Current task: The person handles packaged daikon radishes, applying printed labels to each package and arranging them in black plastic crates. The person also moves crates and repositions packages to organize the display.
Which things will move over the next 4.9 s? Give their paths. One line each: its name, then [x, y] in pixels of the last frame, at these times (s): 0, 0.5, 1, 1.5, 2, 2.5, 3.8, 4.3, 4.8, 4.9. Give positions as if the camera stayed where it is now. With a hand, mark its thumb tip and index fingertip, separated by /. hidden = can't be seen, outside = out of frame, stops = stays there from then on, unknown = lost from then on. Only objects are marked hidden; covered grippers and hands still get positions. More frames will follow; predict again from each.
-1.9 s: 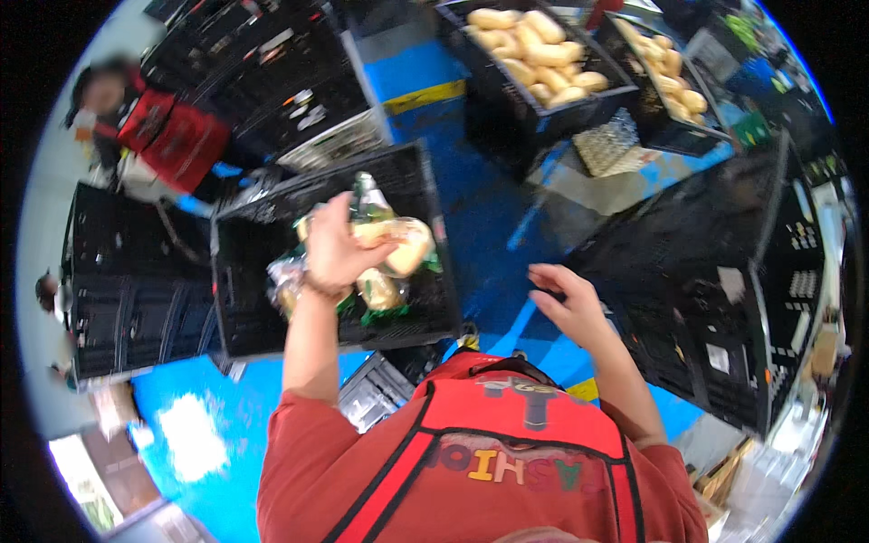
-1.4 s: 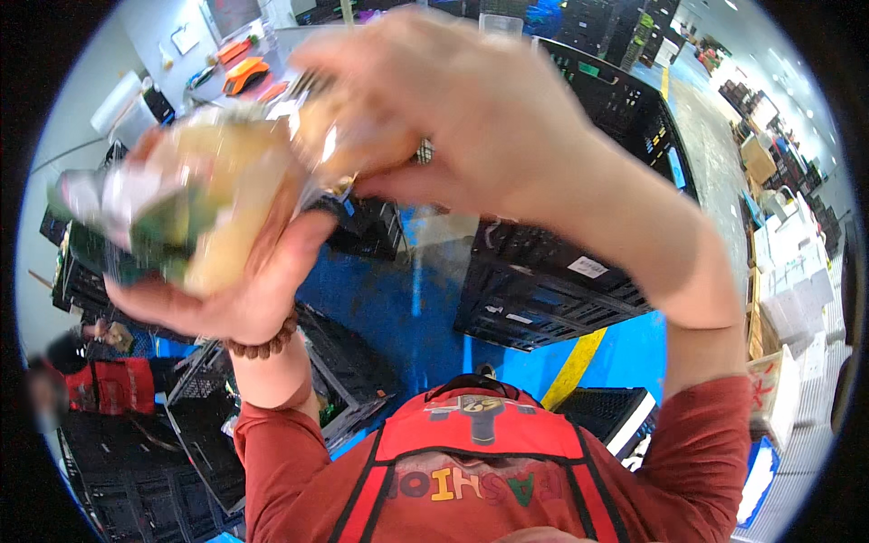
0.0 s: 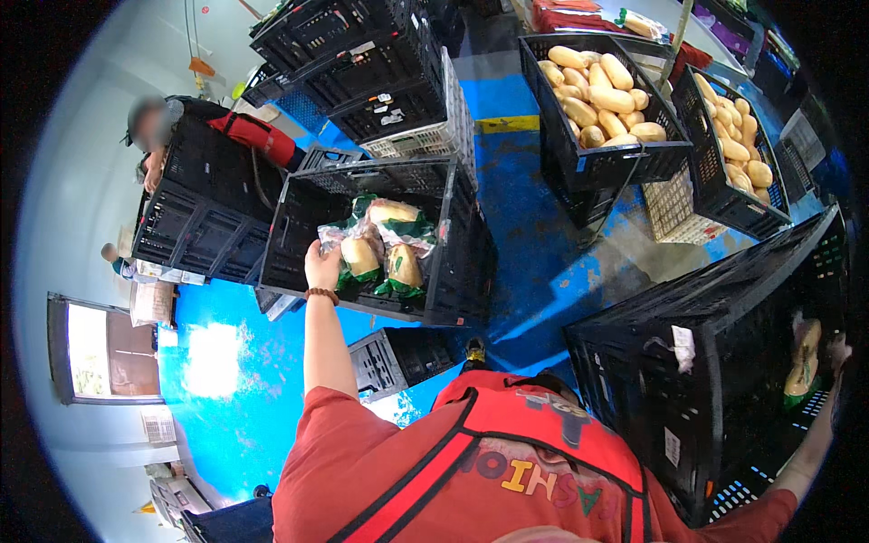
black plastic crate: [369, 242] [369, 242] [369, 242] [369, 242] [349, 240] [349, 239] [357, 215] [499, 95] [522, 90] [528, 86]
vegetable pack with green trim: [360, 258] [360, 258] [360, 258] [368, 271] [528, 178] stops
left hand: [337, 249]/[319, 242] [364, 241]/[346, 227] [399, 255]/[400, 253] [351, 259]/[349, 261] [289, 252]/[282, 247] [273, 270]/[267, 270] [295, 351]/[295, 342] [376, 236]/[380, 217] [384, 180]/[390, 166] [386, 177]/[392, 162]

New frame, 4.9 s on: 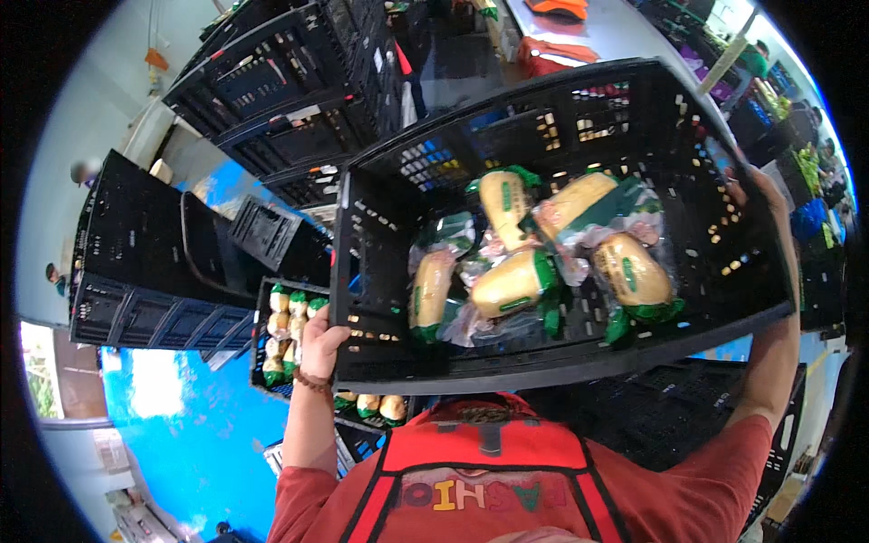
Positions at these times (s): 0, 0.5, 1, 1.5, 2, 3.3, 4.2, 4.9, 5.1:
black plastic crate: [550, 238] [529, 243] [521, 210] [505, 165] [537, 158] [555, 150] [581, 135] stops
left hand: [348, 332]/[353, 305] [395, 354]/[389, 332] [453, 319]/[439, 305] [474, 269]/[467, 269] [513, 213]/[490, 218] [561, 200]/[546, 197] [607, 456]/[661, 359] [482, 505]/[563, 414] [338, 536]/[424, 477]
right hand: [745, 173]/[732, 164] [663, 165]/[664, 171] [629, 110]/[633, 86] [531, 301]/[538, 263] [563, 274]/[581, 241] [643, 149]/[646, 140] [610, 183]/[615, 159] [545, 216]/[545, 195] [446, 353]/[440, 337]

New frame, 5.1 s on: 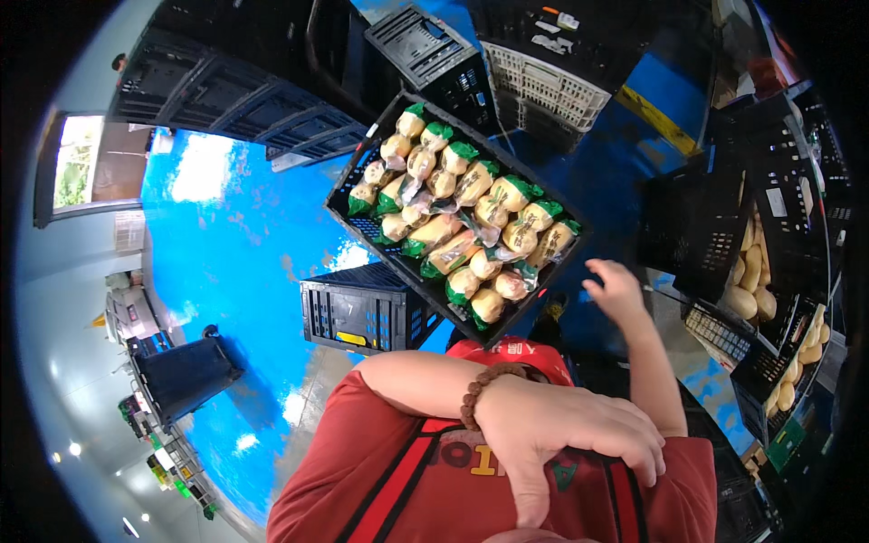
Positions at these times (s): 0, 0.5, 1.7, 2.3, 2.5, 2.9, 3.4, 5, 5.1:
vegetable pack with green trim: [452, 254] [452, 254] [388, 294] [414, 246] [447, 229] [535, 208] [633, 209] hidden hidden
vegetable pack with green trim: [432, 235] [432, 235] [439, 235] [645, 233] [833, 239] [821, 205] hidden hidden hidden
left hand: [488, 529]/[641, 478] [425, 312]/[424, 290] [361, 296]/[364, 295] [389, 250]/[394, 251] [423, 229]/[426, 231] [508, 195]/[512, 197] [618, 180]/[621, 182] [416, 265]/[405, 251] [414, 260]/[403, 244]
right hand: [588, 283]/[591, 263] [474, 266]/[470, 251] [453, 231]/[454, 244] [681, 274]/[661, 277] [834, 299]/[828, 290] [830, 200]/[820, 215] [744, 191]/[747, 151] unknown

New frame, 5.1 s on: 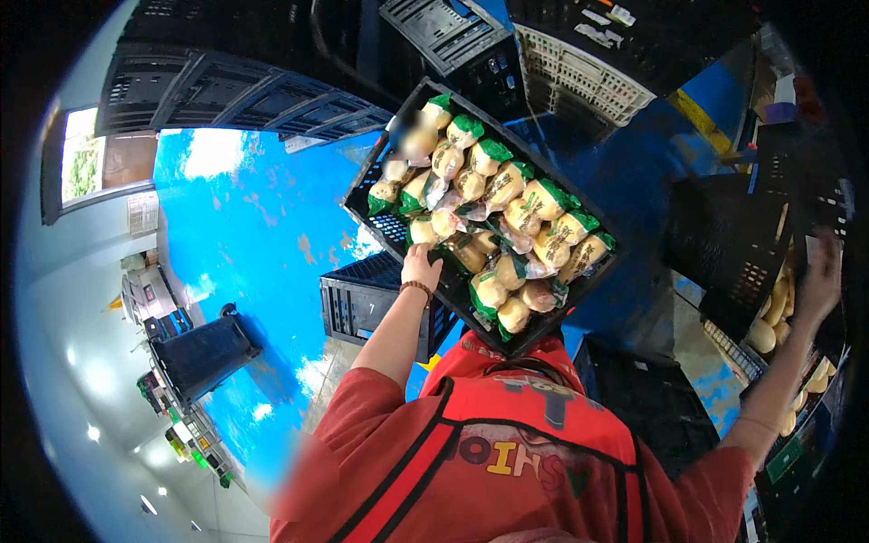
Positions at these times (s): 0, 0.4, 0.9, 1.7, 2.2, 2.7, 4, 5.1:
vegetable pack with green trim: [417, 191] [413, 194] [411, 238] [802, 266] hidden hidden hidden hidden
vegetable pack with green trim: [497, 282] [497, 282] [497, 282] [497, 282] [497, 282] [488, 283] [618, 256] [819, 303]
left hand: [438, 263]/[426, 245] [415, 216]/[409, 212] [375, 237]/[395, 227] [502, 201]/[524, 205] [486, 293]/[475, 277] [492, 300]/[485, 273] [582, 284]/[583, 242] [686, 108]/[697, 129]

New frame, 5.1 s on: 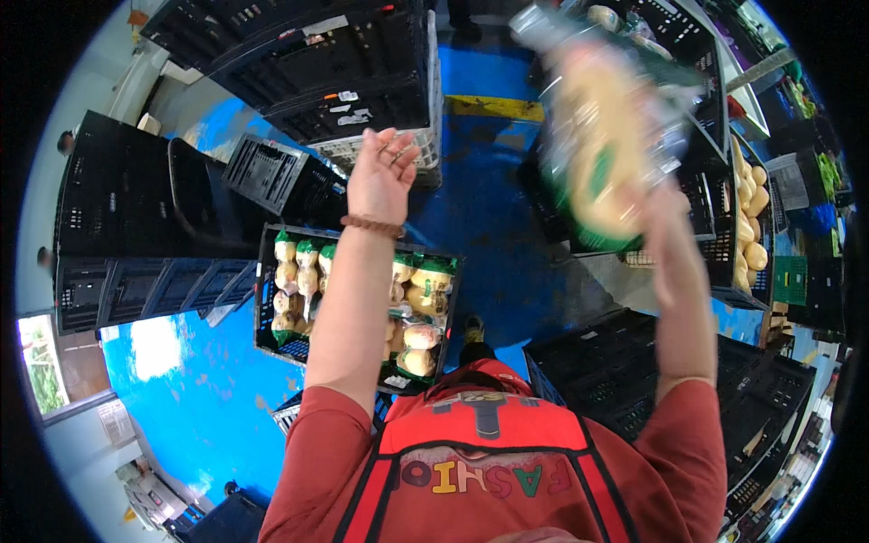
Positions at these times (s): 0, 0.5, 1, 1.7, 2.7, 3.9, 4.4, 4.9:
vegetable pack with green trim: [355, 267] [355, 267] [355, 267] [346, 282] [368, 341] hidden hidden hidden
left hand: [380, 135]/[403, 139] [352, 359]/[349, 360] [364, 337]/[356, 335] [339, 303]/[338, 303] [327, 305]/[357, 282] [402, 355]/[402, 360] [386, 355]/[369, 345] [399, 354]/[381, 343]

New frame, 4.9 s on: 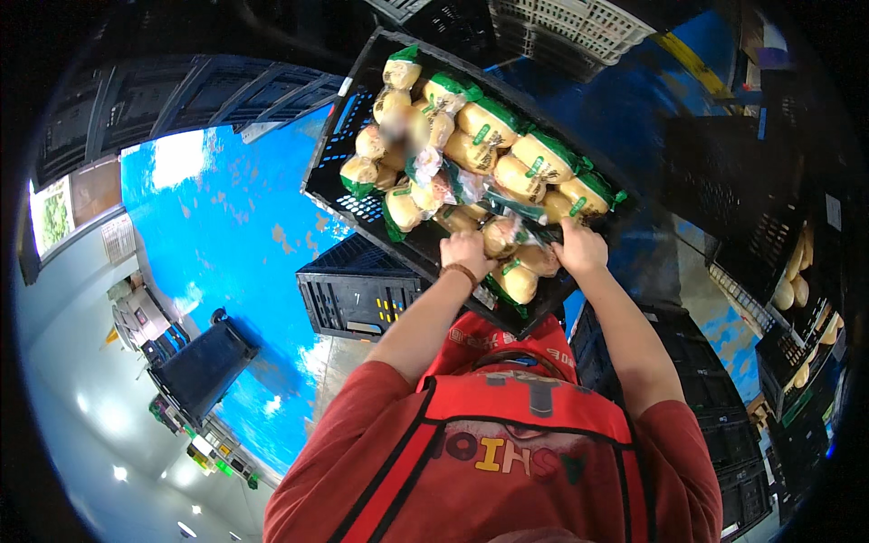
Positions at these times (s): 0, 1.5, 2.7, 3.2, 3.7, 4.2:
vegetable pack with green trim: [494, 240] [460, 243] [491, 249] [478, 239] stops
vegetable pack with green trim: [364, 159] [364, 159] [366, 168] [405, 196] [528, 222] [546, 221]
left hand: [492, 261]/[474, 239] [402, 197]/[425, 195] [364, 177]/[355, 168] [388, 218]/[417, 200] [408, 123]/[418, 135] [383, 109]/[403, 114]
right hand: [556, 247]/[567, 227] [468, 236]/[458, 184] [513, 269]/[520, 256] [496, 241]/[498, 207] [547, 241]/[540, 228] [564, 233]/[552, 229]

